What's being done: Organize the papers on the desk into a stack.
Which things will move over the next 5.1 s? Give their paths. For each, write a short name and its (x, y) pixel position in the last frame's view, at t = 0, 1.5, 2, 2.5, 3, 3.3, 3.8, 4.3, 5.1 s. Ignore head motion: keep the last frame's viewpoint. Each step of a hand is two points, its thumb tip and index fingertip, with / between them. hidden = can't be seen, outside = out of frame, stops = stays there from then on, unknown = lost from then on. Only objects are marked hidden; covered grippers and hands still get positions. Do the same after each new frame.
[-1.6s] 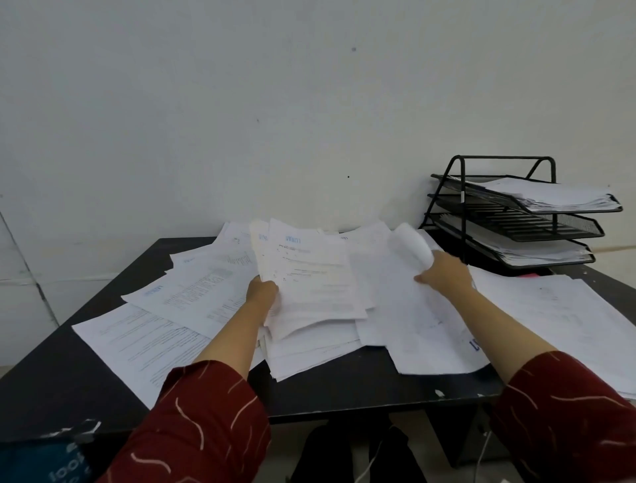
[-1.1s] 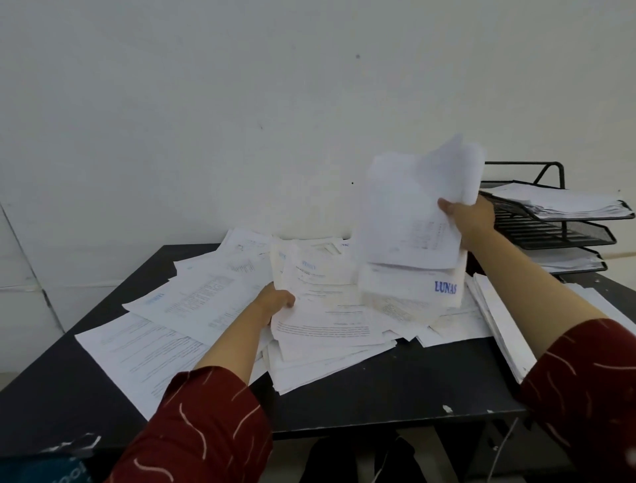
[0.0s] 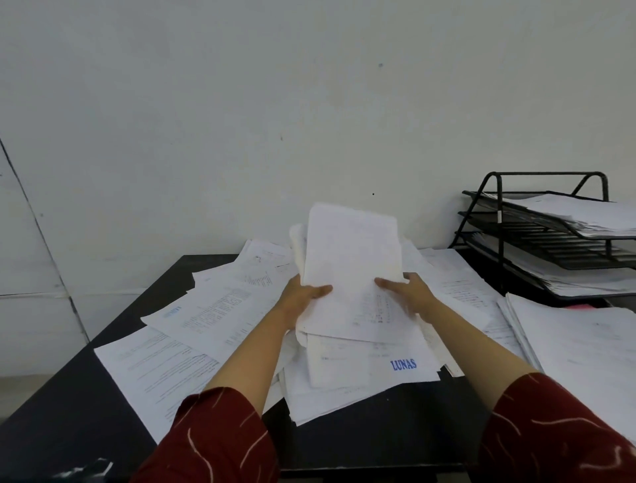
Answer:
sheaf of white papers with a mostly blank top sheet: (352, 284) (377, 248) (386, 245) (419, 268) (546, 337) (590, 367) (618, 385) (618, 373) (618, 373)
left hand: (334, 289)/(325, 277) (337, 240)/(319, 230) (337, 248)/(330, 235) (369, 263)/(364, 254) (477, 315)/(479, 305) (518, 349)/(514, 337) (536, 370)/(535, 362) (505, 340)/(492, 322) (363, 309)/(345, 301)
right hand: (376, 278)/(397, 276) (419, 255)/(421, 242) (416, 247)/(421, 239) (459, 244)/(462, 242) (583, 314)/(594, 308) (628, 341)/outside outside outside (436, 302)/(450, 308)

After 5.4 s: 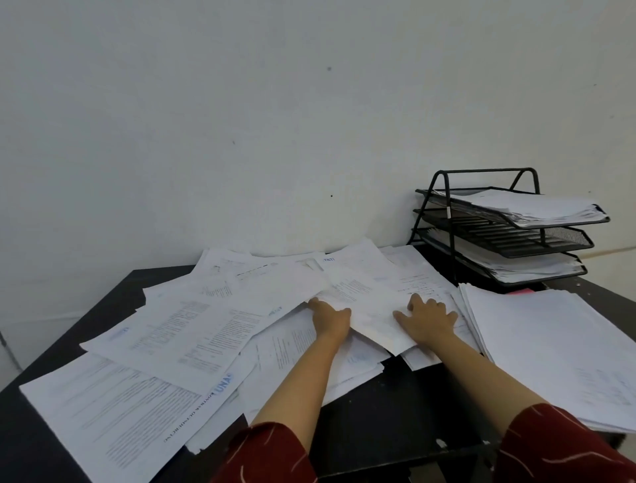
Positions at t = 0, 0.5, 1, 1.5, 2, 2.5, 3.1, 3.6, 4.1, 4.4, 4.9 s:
sheaf of printed papers with a blue stamp at the top: (370, 307) (380, 310) (348, 299) (302, 326) (302, 327) (299, 328) (296, 328) (309, 325) (327, 235) (330, 252) (332, 263)
left hand: (347, 311)/(316, 299) (370, 294)/(318, 276) (316, 293)/(322, 283) (262, 327)/(268, 317) (262, 327)/(267, 317) (262, 328)/(268, 317) (265, 321)/(268, 315) (281, 329)/(271, 315) (299, 236)/(285, 230) (304, 249)/(278, 242) (295, 254)/(283, 248)
right hand: (397, 310)/(411, 308) (415, 309)/(424, 314) (401, 301)/(402, 308) (381, 319)/(388, 315) (391, 301)/(413, 296) (386, 314)/(395, 318) (322, 298)/(332, 280) (338, 296)/(337, 290) (359, 229)/(376, 216) (359, 252)/(374, 231) (361, 244)/(364, 239)

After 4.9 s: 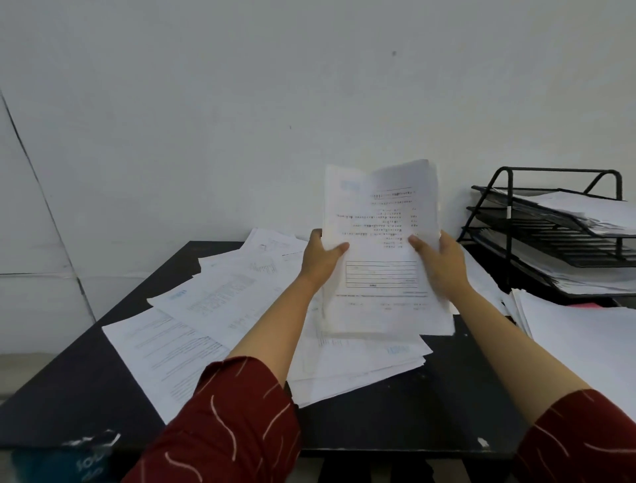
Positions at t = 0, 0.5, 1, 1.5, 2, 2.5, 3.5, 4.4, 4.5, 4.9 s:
sheaf of printed papers with a blue stamp at the top: (384, 251) (388, 303) (389, 305) (393, 301) (397, 298) (418, 299) (425, 295) (409, 306) (411, 307) (409, 313)
left hand: (345, 239)/(332, 232) (313, 309)/(283, 294) (276, 292)/(275, 291) (292, 300)/(312, 292) (327, 306)/(315, 300) (342, 302)/(326, 289) (334, 307)/(329, 292) (336, 279)/(351, 238) (358, 289)/(365, 237) (420, 293)/(423, 309)
right hand: (413, 236)/(416, 232) (417, 291)/(421, 292) (418, 292)/(421, 296) (423, 290)/(425, 294) (428, 289)/(430, 292) (450, 289)/(453, 291) (460, 289)/(462, 291) (446, 278)/(444, 291) (468, 268)/(447, 284) (449, 272)/(440, 288)

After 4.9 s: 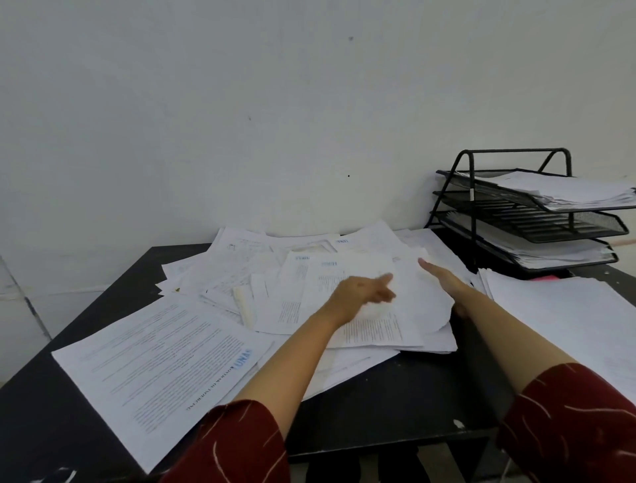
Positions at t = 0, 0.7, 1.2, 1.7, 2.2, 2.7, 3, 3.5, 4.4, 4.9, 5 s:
sheaf of printed papers with a blue stamp at the top: (383, 302) (382, 298) (381, 306) (361, 299) (347, 218) (348, 238) (348, 226) (347, 222) (342, 234) (413, 262) (437, 278)
left hand: (391, 282)/(396, 298) (336, 294)/(329, 303) (316, 288)/(286, 289) (333, 284)/(321, 272) (314, 180)/(308, 172) (311, 196)/(285, 192) (326, 183)/(296, 172) (310, 206)/(289, 197) (300, 254)/(294, 240) (362, 264)/(356, 253) (383, 275)/(379, 267)
right hand: (419, 258)/(411, 273) (398, 282)/(420, 283) (404, 292)/(414, 285) (385, 282)/(390, 273) (384, 196)/(392, 182) (390, 221)/(394, 203) (384, 208)/(398, 184) (384, 229)/(391, 208) (376, 238)/(374, 228) (446, 244)/(449, 244) (472, 256)/(474, 257)

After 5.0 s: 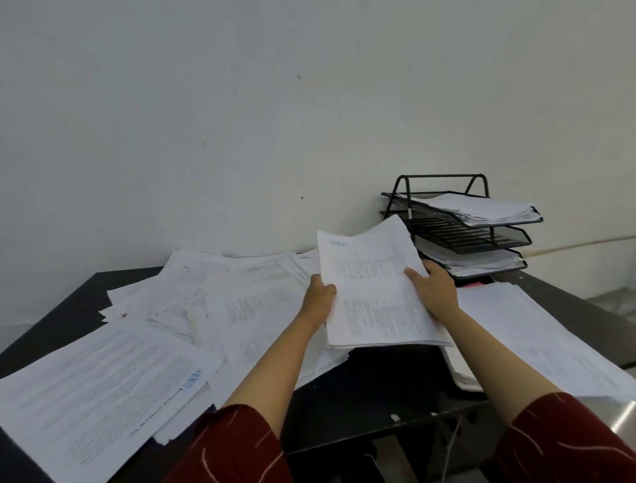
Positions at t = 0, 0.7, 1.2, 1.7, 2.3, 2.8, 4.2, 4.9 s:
sheaf of printed papers with a blue stamp at the top: (376, 287) (497, 336) (503, 338) stops
sheaf of printed papers with a blue stamp at the bottom: hidden (268, 328) (268, 328) (268, 328) (268, 328) (268, 328) (271, 327) (284, 332)
left hand: (331, 288)/(328, 281) (431, 326)/(434, 325) (359, 306)/(364, 299) (342, 351)/(322, 320) (323, 324)/(312, 322) (311, 334)/(317, 333) (312, 332)/(292, 333) (329, 312)/(302, 318)
right hand: (408, 267)/(410, 268) (522, 317)/(532, 330) (457, 297)/(458, 284) (351, 298)/(351, 298) (345, 309)/(346, 328) (331, 336)/(339, 338) (330, 326)/(336, 337) (321, 307)/(324, 335)

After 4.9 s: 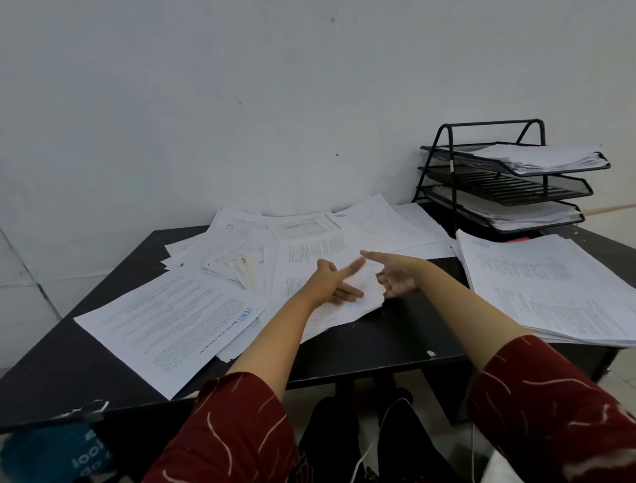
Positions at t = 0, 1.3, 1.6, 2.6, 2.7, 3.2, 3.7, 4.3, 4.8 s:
sheaf of printed papers with a blue stamp at the bottom: (323, 279) (353, 204) (351, 187) (351, 203) (360, 202) (469, 255) (528, 282) (503, 278) (503, 278)
left hand: (366, 258)/(340, 266) (328, 181)/(302, 168) (316, 158)/(289, 149) (312, 213)/(307, 199) (316, 206)/(310, 192) (418, 248)/(422, 242) (463, 277)/(476, 275) (398, 260)/(400, 250) (288, 284)/(276, 265)
right hand: (357, 257)/(361, 284) (389, 194)/(401, 169) (392, 176)/(397, 151) (382, 199)/(382, 196) (394, 190)/(396, 186) (502, 238)/(512, 231) (554, 269)/(574, 257) (473, 243)/(475, 231) (331, 260)/(328, 254)

